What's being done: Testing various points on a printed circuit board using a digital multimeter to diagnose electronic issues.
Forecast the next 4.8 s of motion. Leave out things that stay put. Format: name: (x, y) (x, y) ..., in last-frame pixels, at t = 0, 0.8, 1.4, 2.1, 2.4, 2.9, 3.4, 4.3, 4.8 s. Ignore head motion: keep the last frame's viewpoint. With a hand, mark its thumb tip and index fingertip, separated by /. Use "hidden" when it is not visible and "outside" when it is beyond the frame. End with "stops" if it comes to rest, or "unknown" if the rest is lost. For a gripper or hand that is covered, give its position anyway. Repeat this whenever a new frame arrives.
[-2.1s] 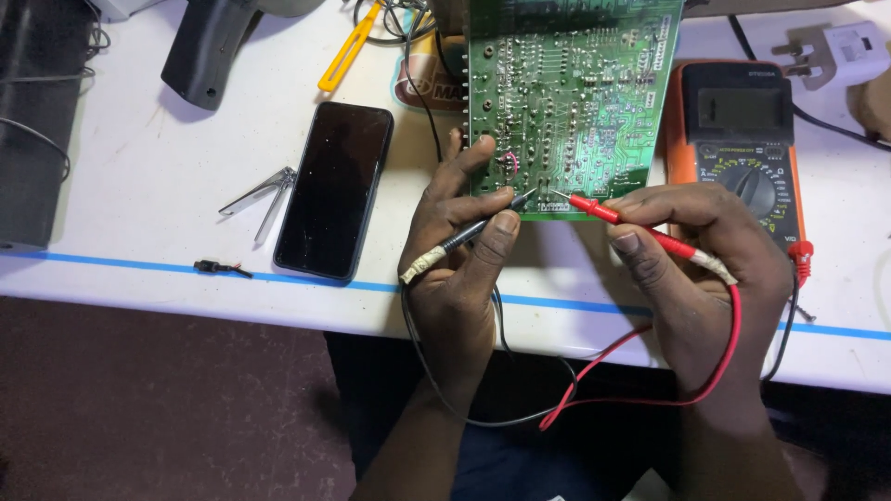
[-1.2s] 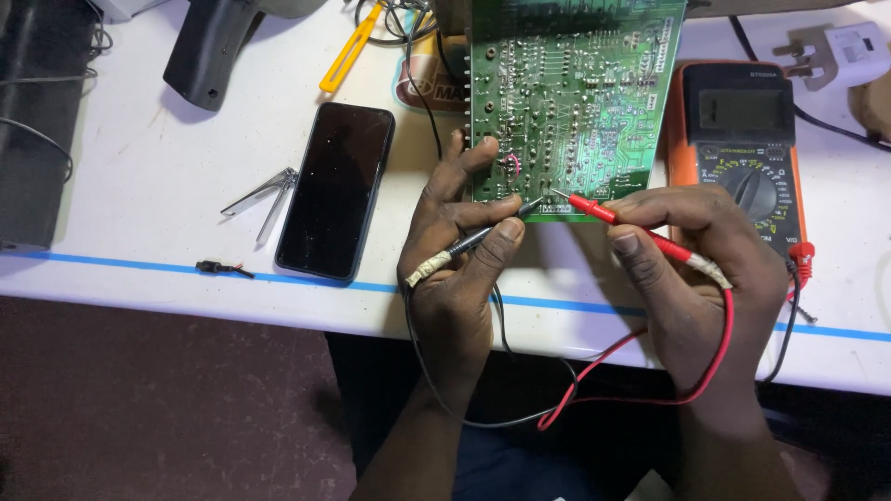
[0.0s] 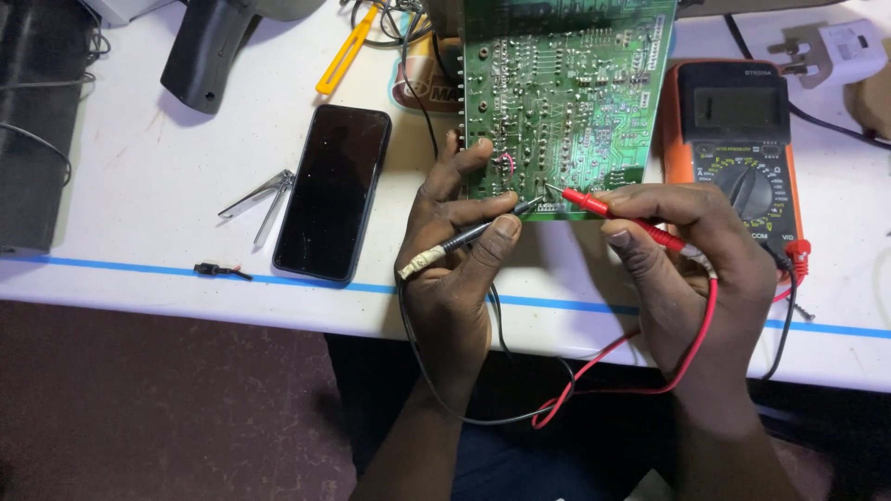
red multimeter probe: (631, 223) (642, 233) (654, 228) (651, 222) (649, 221) (653, 221) (689, 236) (692, 233) (708, 218)
black multimeter probe: (468, 234) (480, 234) (470, 232) (491, 244) (497, 239) (499, 237) (496, 255) (473, 284) (494, 158)
left hand: (509, 222)/(515, 206) (525, 217)/(526, 199) (512, 216)/(517, 202) (538, 221)/(542, 209) (541, 220)/(544, 203) (545, 217)/(547, 201) (537, 228)/(542, 207) (497, 272)/(513, 234) (518, 155)/(540, 96)
right hand: (617, 223)/(623, 210) (626, 226)/(627, 223) (638, 217)/(644, 214) (636, 215)/(638, 208) (634, 216)/(637, 209) (641, 219)/(639, 213) (688, 227)/(684, 222) (658, 220)/(671, 195) (674, 208)/(687, 181)

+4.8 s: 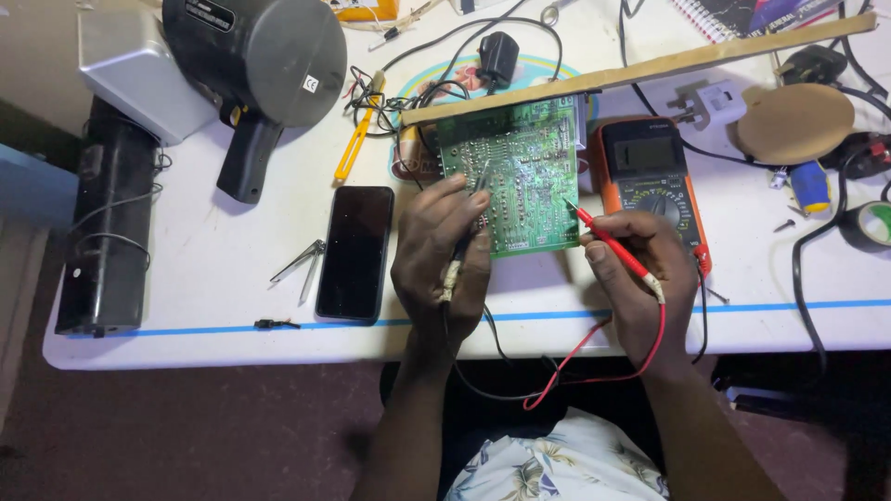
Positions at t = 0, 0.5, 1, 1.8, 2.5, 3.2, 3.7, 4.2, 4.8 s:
red multimeter probe: (614, 246) (620, 239) (637, 267) (614, 244) (589, 254) (605, 249) (610, 249) (602, 248) (598, 244)
black multimeter probe: (466, 234) (423, 273) (422, 299) (506, 270) (503, 263) (502, 262) (505, 267) (515, 262) (513, 265)
left hand: (481, 229)/(487, 199) (433, 278)/(434, 237) (432, 294)/(443, 261) (538, 249)/(528, 233) (537, 245)/(523, 223) (536, 243)/(525, 221) (539, 250)/(527, 222) (548, 247)/(535, 215) (546, 249)/(534, 215)
right hand: (591, 243)/(598, 223) (588, 235)/(594, 209) (605, 249)/(593, 230) (595, 230)/(593, 220) (567, 241)/(581, 237) (590, 239)/(598, 234) (593, 234)/(602, 227) (577, 239)/(590, 226) (578, 235)/(589, 222)

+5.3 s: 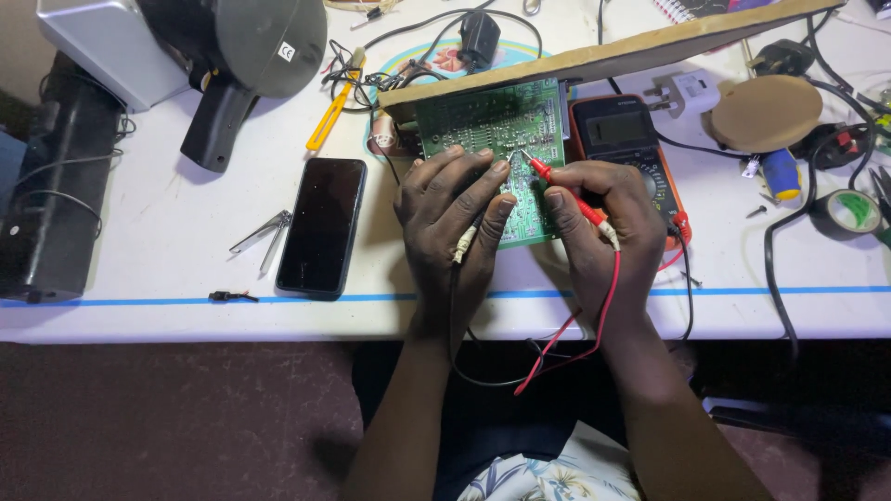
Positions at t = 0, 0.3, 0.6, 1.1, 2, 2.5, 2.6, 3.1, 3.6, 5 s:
red multimeter probe: (571, 196) (568, 201) (570, 197) (571, 198) (577, 206) (574, 211) (575, 211) (582, 207) (588, 204) (596, 206)
black multimeter probe: (479, 214) (479, 216) (479, 214) (480, 214) (504, 223) (503, 220) (503, 220) (502, 219) (510, 224) (467, 228)
left hand: (514, 200)/(506, 164) (513, 198)/(504, 164) (515, 200)/(507, 163) (513, 200)/(506, 166) (535, 204)/(535, 174) (536, 205)/(535, 172) (534, 204)/(533, 172) (535, 205)/(534, 173) (520, 214)/(553, 191) (492, 203)/(496, 179)
right hand: (551, 186)/(559, 175) (549, 192)/(557, 181) (551, 188)/(558, 179) (554, 188)/(561, 174) (560, 195)/(572, 186) (554, 194)/(567, 187) (555, 191)/(568, 186) (565, 190)/(571, 183) (563, 197)/(552, 178) (573, 189)/(564, 168)

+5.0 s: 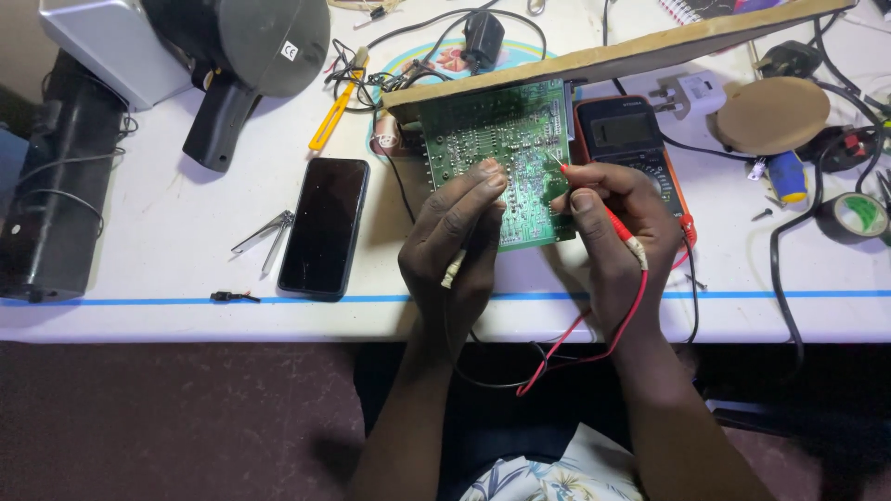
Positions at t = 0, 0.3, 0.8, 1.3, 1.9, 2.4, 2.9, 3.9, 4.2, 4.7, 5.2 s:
red multimeter probe: (603, 210) (598, 209) (583, 214) (588, 219) stops
left hand: (497, 206)/(501, 182) (493, 207)/(478, 194) (506, 204)/(488, 198) (503, 200)/(483, 198) (505, 203)/(486, 201) stops
right hand: (580, 192)/(571, 171) (567, 198)/(580, 183) (547, 208)/(558, 184) (548, 209)/(556, 196) (547, 211)/(554, 202) (548, 213)/(554, 204) (547, 211)/(553, 204) (541, 220)/(546, 212) stops

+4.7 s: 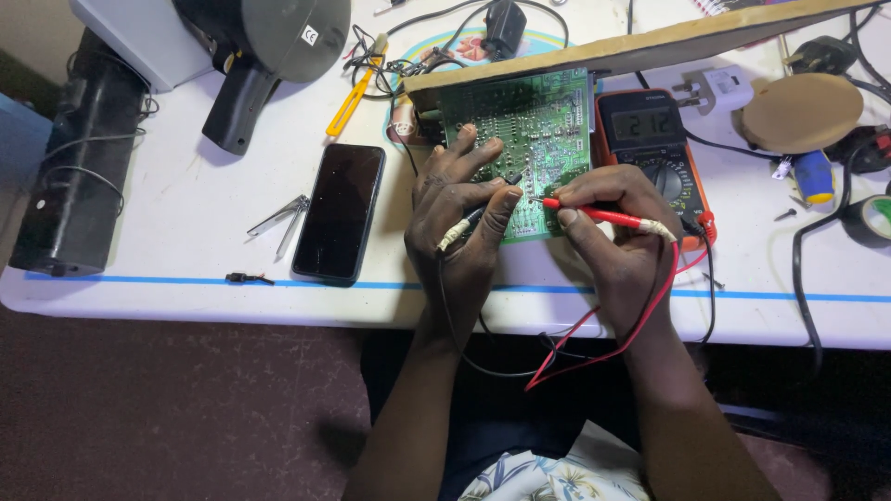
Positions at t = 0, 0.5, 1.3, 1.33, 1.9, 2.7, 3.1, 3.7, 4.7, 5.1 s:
red multimeter probe: (604, 216) (603, 215) (614, 212) (615, 210) (570, 174) (537, 184) stops
black multimeter probe: (477, 212) (477, 213) (448, 224) (444, 227) (401, 230) (409, 223) (435, 217) (447, 216) (445, 220) (444, 223)
left hand: (523, 194)/(508, 190) (521, 191)/(507, 191) (490, 197)/(476, 191) (484, 198)/(471, 192) (421, 198)/(422, 188) (434, 194)/(446, 171) (454, 197)/(463, 167) (461, 197)/(471, 170) stops
right hand: (560, 206)/(568, 200) (562, 205)/(566, 198) (565, 202)/(570, 193) (570, 201)/(575, 193) (563, 159)/(548, 142) (536, 189)/(526, 162) (539, 186)/(528, 160) (543, 184)/(533, 157) (545, 186)/(528, 160) (544, 191)/(529, 163)

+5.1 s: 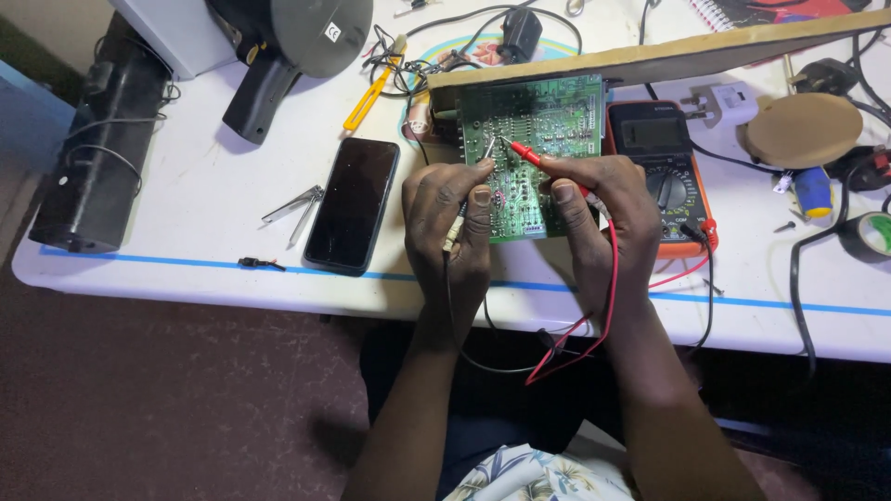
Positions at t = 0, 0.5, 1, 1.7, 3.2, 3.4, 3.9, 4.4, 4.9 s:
red multimeter probe: (554, 174) (569, 165) (532, 314) (539, 285) stops
black multimeter probe: (465, 203) (455, 226) (412, 296) (439, 264) stops
metal nail clipper: (299, 210) (299, 210) (299, 210) (300, 204) (586, 332) (574, 329) (587, 328) stops
left hand: (478, 188)/(491, 167) (486, 212)/(484, 198) (425, 290)/(442, 260) (303, 216)/(292, 192) (518, 306)/(512, 316) (528, 311)/(514, 323) (542, 313)/(519, 334) stops
right hand: (557, 184)/(543, 157) (572, 179)/(551, 165) (537, 324)/(514, 323) (574, 290)/(544, 266) (566, 357)/(576, 315) (550, 357)/(569, 319) (564, 348)/(575, 314) (569, 341)/(579, 312) (565, 338)/(572, 310)

